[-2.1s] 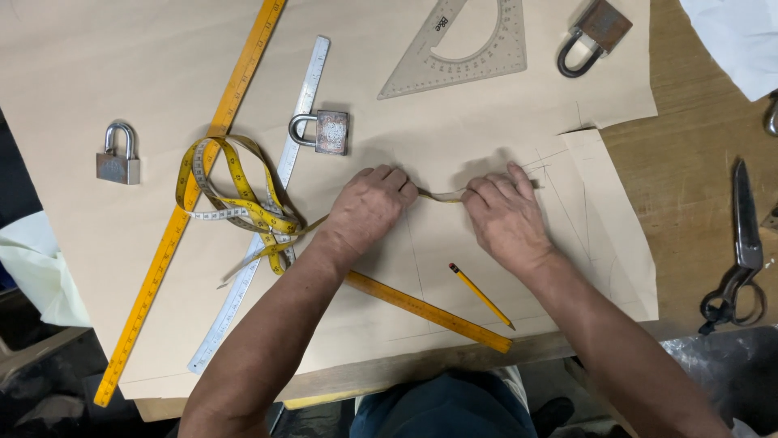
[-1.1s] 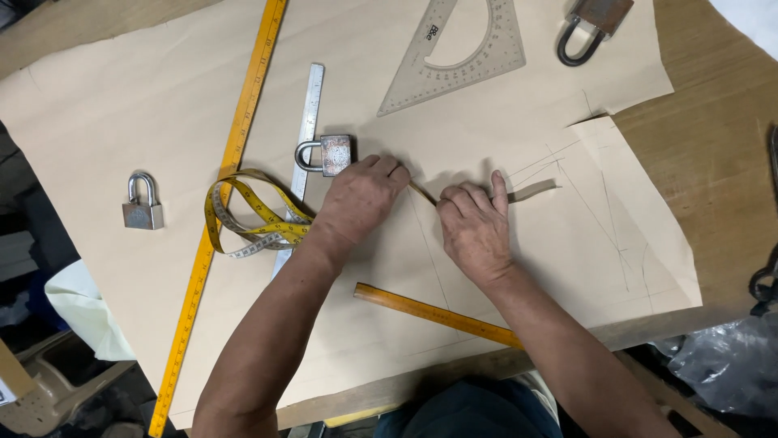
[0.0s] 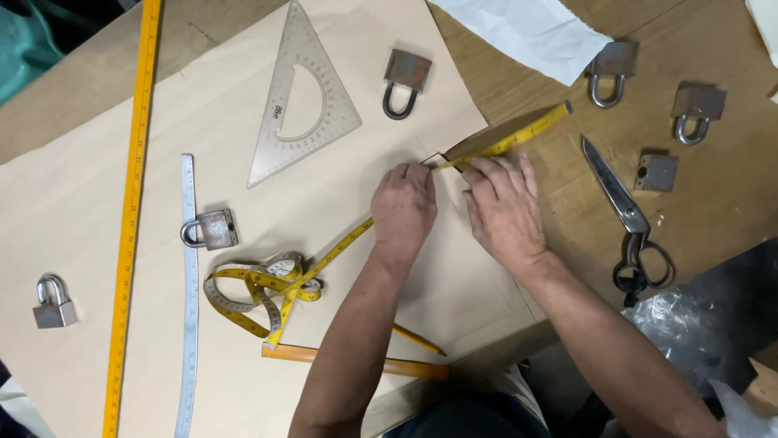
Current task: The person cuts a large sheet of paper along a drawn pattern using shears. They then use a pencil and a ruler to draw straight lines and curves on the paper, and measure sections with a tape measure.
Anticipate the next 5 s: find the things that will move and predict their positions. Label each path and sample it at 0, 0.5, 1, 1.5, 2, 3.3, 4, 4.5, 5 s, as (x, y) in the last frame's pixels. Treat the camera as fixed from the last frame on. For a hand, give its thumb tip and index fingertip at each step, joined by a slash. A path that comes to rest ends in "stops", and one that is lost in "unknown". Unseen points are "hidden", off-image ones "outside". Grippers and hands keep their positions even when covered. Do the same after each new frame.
yellow and white tape measure: (292, 285) (298, 277) (296, 281) (274, 277) (272, 273) (248, 237) (244, 215) (234, 209) (173, 290)
left hand: (424, 175)/(422, 179) (433, 168)/(432, 170) (431, 171)/(431, 179) (332, 267)/(335, 266) (326, 264)/(330, 265) (261, 267)/(265, 262) (248, 246)/(261, 242) (201, 251)/(210, 247) (37, 427)/(13, 411)
right hand: (465, 193)/(465, 173) (455, 165)/(451, 150) (440, 165)/(448, 166) (445, 170)/(445, 167) (418, 204)/(404, 184) (351, 245)/(347, 242) (320, 256)/(319, 256) (345, 243)/(347, 237) (223, 332)/(196, 327)

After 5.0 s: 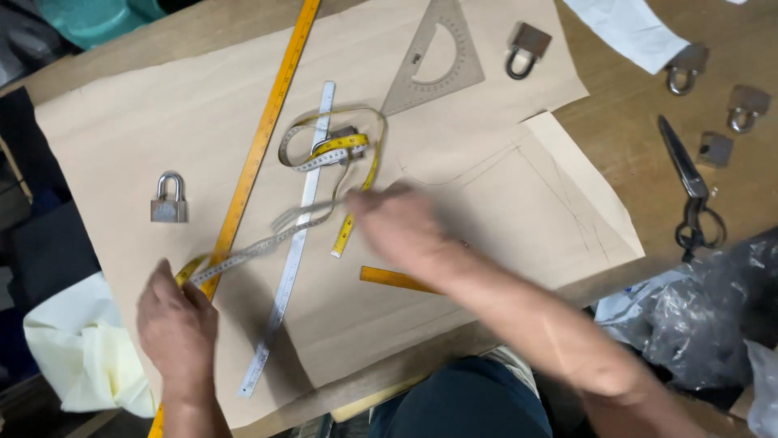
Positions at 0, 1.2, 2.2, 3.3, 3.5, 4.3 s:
yellow and white tape measure: (314, 189) (352, 211) stops
short orange ruler: (401, 280) (456, 258) (455, 245) (444, 213) stops
yellow pencil: hidden (616, 216) (504, 211) (452, 156) (449, 159) (458, 167)
left hand: (189, 283)/(174, 263) (438, 314)/(434, 304) (465, 252)/(422, 215) (457, 223)/(411, 187) stops
right hand: (385, 212)/(363, 203) (631, 221)/(610, 207) (505, 219)/(485, 206) (446, 160)/(430, 159) (442, 164)/(425, 163) (449, 173)/(434, 173)

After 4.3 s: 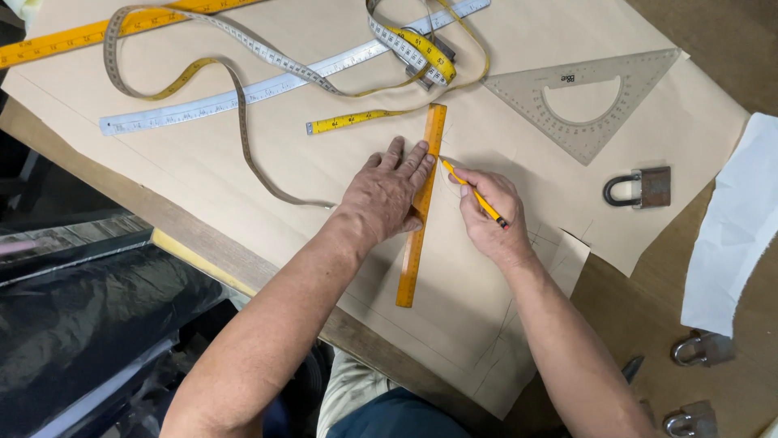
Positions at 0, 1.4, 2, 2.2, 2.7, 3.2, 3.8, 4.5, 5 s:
short orange ruler: (422, 207) (440, 236) (450, 244) (451, 244) (462, 249) (479, 253) (490, 252) (515, 244) (491, 260)
yellow pencil: (474, 193) (480, 203) (485, 209) (487, 209) (493, 207) (500, 209) (503, 207) (507, 208) (644, 245)
left hand: (417, 224)/(427, 159) (440, 262)/(431, 198) (455, 272)/(437, 210) (457, 272)/(438, 211) (474, 275)/(445, 219) (493, 275)/(454, 224) (510, 270)/(463, 227) (529, 255)/(477, 226) (506, 272)/(450, 232)
right hand: (463, 187)/(454, 171) (469, 202)/(454, 191) (472, 211)/(457, 204) (475, 210)/(459, 203) (478, 211)/(462, 206) (483, 213)/(468, 211) (485, 212)/(471, 210) (494, 214)/(482, 216) (627, 245)/(620, 226)

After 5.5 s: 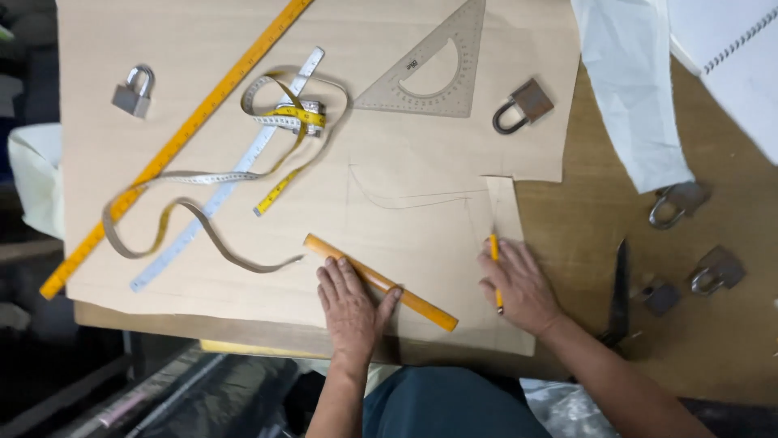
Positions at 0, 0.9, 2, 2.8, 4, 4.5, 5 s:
yellow and white tape measure: (243, 174) (243, 174) (215, 172) (215, 182) (317, 157) (332, 155) (321, 146)
short orange ruler: (381, 282) (347, 273) (295, 147) stops
yellow pencil: (496, 271) (447, 368) hidden (301, 386) (603, 352) stops
left hand: (404, 295)/(342, 259) (302, 310)/(303, 295) (259, 284)/(261, 265) (304, 338)/(315, 324) (423, 305)/(426, 291) (472, 301)/(469, 293) (464, 298)/(462, 291)
right hand: (480, 281)/(480, 256) (432, 336)/(448, 314) (379, 388)/(384, 383) (328, 343)/(325, 357) (474, 313)/(465, 289) (501, 302)/(492, 294) (565, 292)/(555, 277)

